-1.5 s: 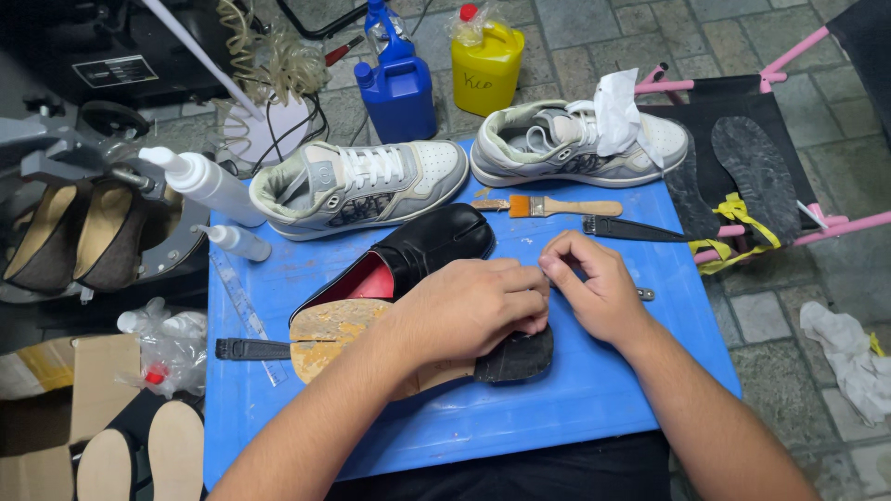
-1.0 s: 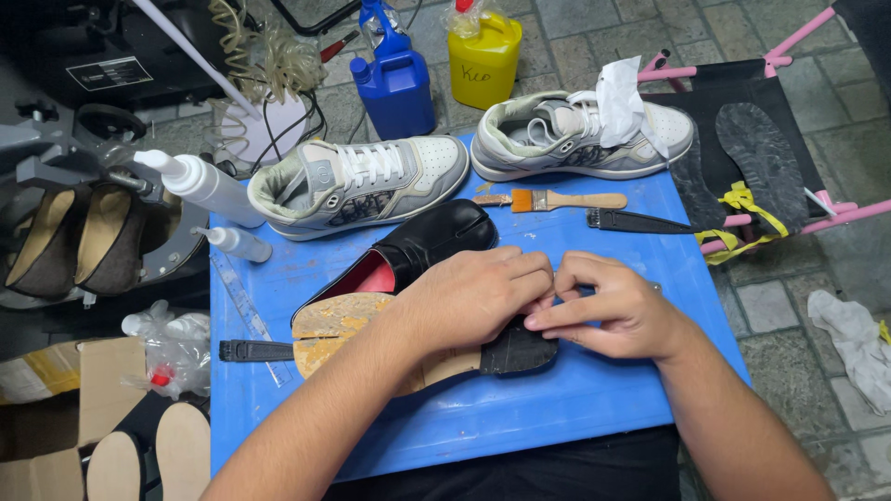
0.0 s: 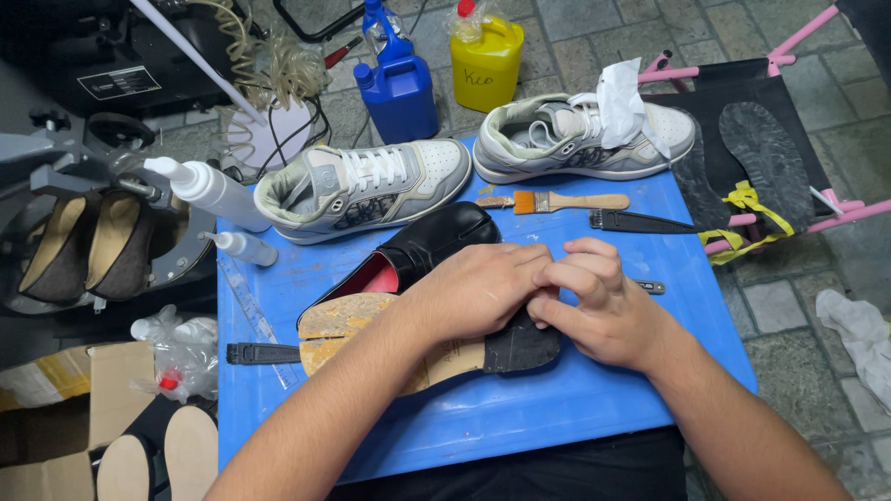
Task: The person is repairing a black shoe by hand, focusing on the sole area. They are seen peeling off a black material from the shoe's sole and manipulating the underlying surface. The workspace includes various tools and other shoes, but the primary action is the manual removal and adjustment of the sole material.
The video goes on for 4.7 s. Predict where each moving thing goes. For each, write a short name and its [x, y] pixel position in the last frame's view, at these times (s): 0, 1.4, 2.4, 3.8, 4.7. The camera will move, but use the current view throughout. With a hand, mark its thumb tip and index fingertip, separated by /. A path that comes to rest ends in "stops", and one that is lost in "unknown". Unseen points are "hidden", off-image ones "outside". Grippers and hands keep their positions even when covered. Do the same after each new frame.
black loafer with worn tan sole: [429, 345] [426, 346] [429, 346] [438, 347] [423, 382]
left hand: [539, 303]/[550, 282] [538, 314]/[538, 298] [543, 276]/[542, 267] [520, 272]/[513, 258] [494, 386]/[448, 285]
right hand: [541, 318]/[536, 308] [552, 315]/[554, 304] [553, 315]/[557, 304] [564, 308]/[569, 302] [481, 329]/[488, 289]

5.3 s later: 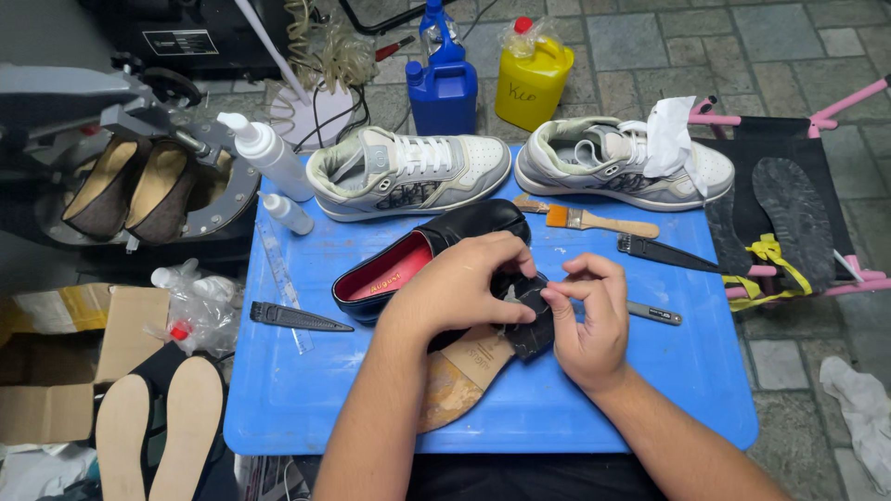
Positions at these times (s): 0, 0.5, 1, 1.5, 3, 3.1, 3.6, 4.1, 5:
black loafer with worn tan sole: [476, 351] [474, 352] [470, 347] [460, 343] [459, 353] stops
left hand: [529, 321]/[527, 273] [529, 291]/[529, 269] [512, 266]/[512, 256] [516, 248]/[499, 238] [525, 286]/[523, 279] [524, 285]/[522, 274] [528, 291]/[524, 274] [533, 302]/[532, 291] [517, 286]/[525, 275]
right hand: [544, 288]/[557, 284] [611, 270]/[611, 273] [532, 302]/[539, 272] [530, 293]/[532, 278] [540, 280]/[553, 266] [544, 290]/[555, 260] [538, 296]/[528, 277] [533, 297]/[527, 285] [533, 284]/[539, 282]

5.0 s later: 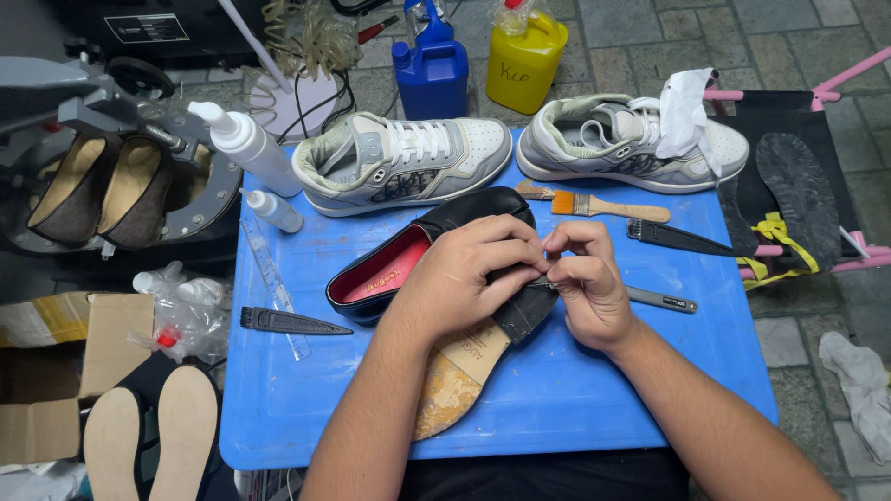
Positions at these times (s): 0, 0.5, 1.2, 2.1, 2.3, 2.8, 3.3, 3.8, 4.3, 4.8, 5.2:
left hand: [533, 278]/[541, 266] [528, 254]/[524, 248] [536, 300]/[530, 280] [544, 296]/[536, 282] [517, 282]/[521, 261] [534, 308]/[529, 283] [544, 296]/[537, 279] [510, 247]/[504, 253] [539, 296]/[531, 287] [510, 313]/[514, 294] [534, 341]/[534, 318]
right hand: [545, 274]/[553, 272] [548, 267]/[558, 266] [572, 272]/[565, 263] [550, 292]/[541, 275] [544, 285]/[547, 280] [564, 271]/[566, 273] [592, 249]/[596, 267] [565, 261]/[568, 241] [517, 319]/[507, 285] [521, 317]/[528, 307] [553, 317]/[556, 319]

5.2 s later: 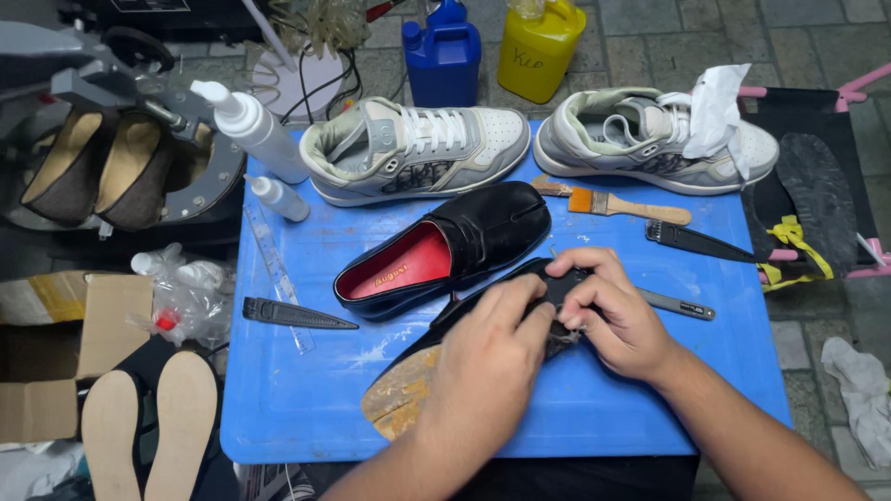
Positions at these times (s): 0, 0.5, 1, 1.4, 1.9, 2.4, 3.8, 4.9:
black loafer with worn tan sole: [473, 348] [474, 341] [479, 334] [489, 336] [483, 339] [476, 335] [471, 329] [526, 344]
left hand: [546, 339]/[546, 316] [544, 350]/[544, 328] [525, 341]/[528, 316] [542, 346]/[547, 323] [529, 335]/[526, 318] [512, 335]/[518, 312] [510, 326]/[504, 309] [442, 337]/[421, 308]
right hand: [563, 314]/[566, 316] [589, 324]/[590, 324] [653, 256]/[661, 270] [587, 372]/[583, 282] [547, 367]/[525, 281] [552, 375]/[531, 271] [519, 335]/[524, 311] [588, 358]/[579, 329]

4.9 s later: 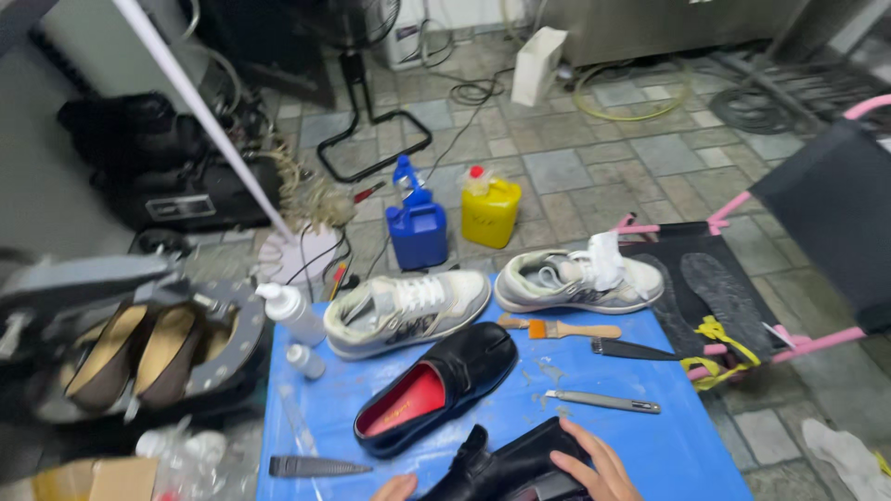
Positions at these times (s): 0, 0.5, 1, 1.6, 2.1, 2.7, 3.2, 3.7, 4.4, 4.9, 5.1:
black loafer with worn tan sole: [508, 473] [547, 447] [515, 437] [496, 457] [508, 486] outside outside outside outside outside outside
black loafer with red lining: [436, 388] [436, 388] [436, 388] [436, 388] [451, 393] [309, 457] [304, 478] stops
right hand: [570, 479]/[555, 450] [558, 452]/[546, 424] [554, 463]/[547, 439] outside/[597, 453] outside/[606, 458] outside outside outside outside/[522, 433] [519, 500]/[518, 418] outside/[515, 435]

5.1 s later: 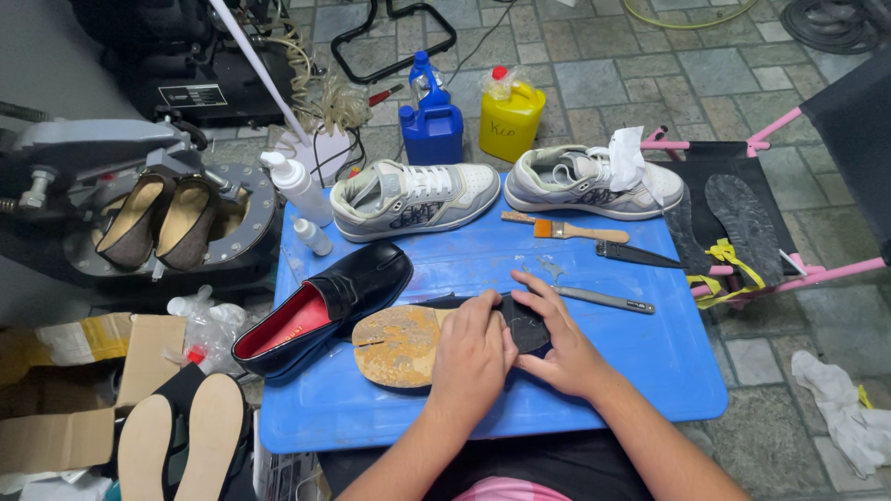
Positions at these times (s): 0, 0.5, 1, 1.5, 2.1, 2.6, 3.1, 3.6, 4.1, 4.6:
left hand: [508, 331]/[500, 314] [490, 320]/[483, 311] [482, 325]/[481, 311] [486, 335]/[488, 314] [489, 326]/[486, 317] [479, 321]/[476, 314] [468, 308]/[468, 305] [479, 338]/[491, 322] [482, 341]/[486, 325] [482, 326]/[482, 307]
right hand: [508, 359]/[513, 294] [503, 333]/[494, 307] [493, 328]/[496, 319] [502, 324]/[502, 321] [503, 316]/[506, 316] [511, 309]/[502, 308] [485, 331]/[488, 314] [506, 347]/[509, 288] stops

